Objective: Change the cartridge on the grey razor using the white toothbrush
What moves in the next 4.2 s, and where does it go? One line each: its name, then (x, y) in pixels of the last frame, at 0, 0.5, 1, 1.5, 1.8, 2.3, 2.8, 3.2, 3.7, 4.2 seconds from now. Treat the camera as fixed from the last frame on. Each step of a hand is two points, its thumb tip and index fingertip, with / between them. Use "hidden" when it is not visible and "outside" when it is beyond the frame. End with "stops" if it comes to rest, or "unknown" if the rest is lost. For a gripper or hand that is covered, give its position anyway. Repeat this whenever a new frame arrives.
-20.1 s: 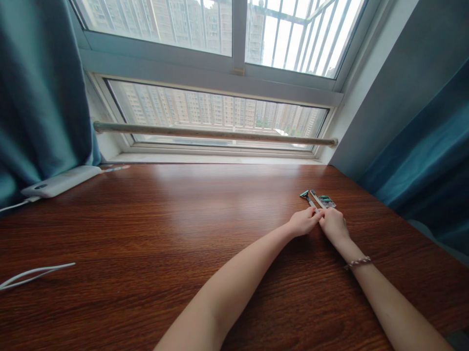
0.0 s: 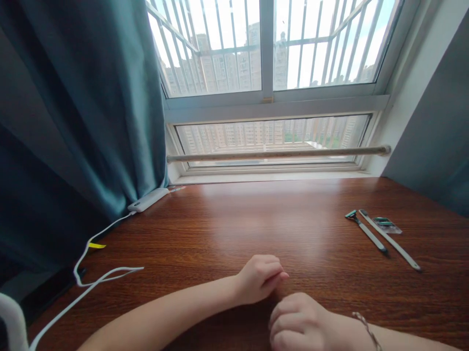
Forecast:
left hand: (286, 282)/(282, 286) (295, 341)/(317, 329) (289, 323)/(314, 322) (292, 324)/(313, 315) (292, 325)/(314, 315) (293, 327)/(314, 316) (293, 327)/(314, 316) (293, 327)/(314, 316) (293, 327)/(314, 316) (274, 281)/(287, 273)
right hand: outside outside/(261, 329) outside/(262, 311) outside/(264, 320) outside/(261, 316) outside/(261, 316) outside/(263, 322) outside/(264, 321) outside/(264, 322) (305, 268)/(313, 275)

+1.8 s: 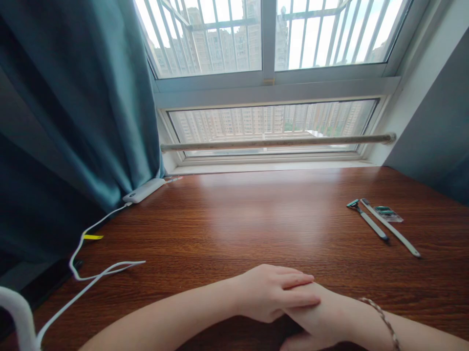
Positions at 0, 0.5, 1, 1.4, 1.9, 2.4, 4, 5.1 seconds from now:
grey razor: (369, 221) (369, 221) (369, 221) (369, 221) (369, 221) (369, 221) (369, 221) (361, 215)
left hand: (295, 311)/(316, 301) (295, 313)/(316, 302) (296, 312)/(317, 302) (296, 313)/(317, 302) (296, 312)/(317, 302) (277, 270)/(289, 262) (363, 264)/(349, 259) (392, 237)/(396, 236)
right hand: outside/(264, 302) outside/(263, 303) outside/(266, 308) outside/(266, 307) outside/(266, 308) (309, 258)/(316, 263) (399, 220)/(383, 208) (395, 221)/(379, 208)

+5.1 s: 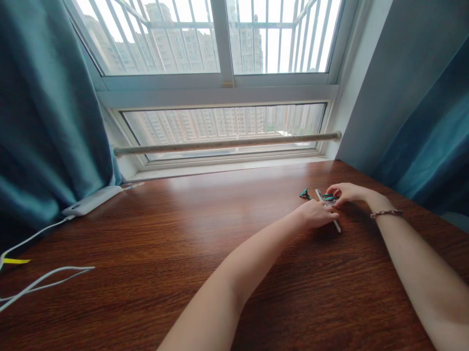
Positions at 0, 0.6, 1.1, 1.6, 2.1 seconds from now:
grey razor: (311, 203) (284, 202) (222, 218) stops
white toothbrush: (328, 210) (294, 205) (228, 224) stops
clear pack of green razor cartridges: (330, 200) (311, 201) (246, 212) (238, 212) (237, 211)
left hand: (331, 218)/(335, 217) (293, 215)/(299, 210) (221, 234)/(233, 231) (219, 236)/(229, 233) (218, 235)/(232, 227)
right hand: (337, 205)/(327, 196) (317, 208)/(311, 197) (251, 220)/(250, 208) (243, 219)/(241, 207) (241, 216)/(240, 200)

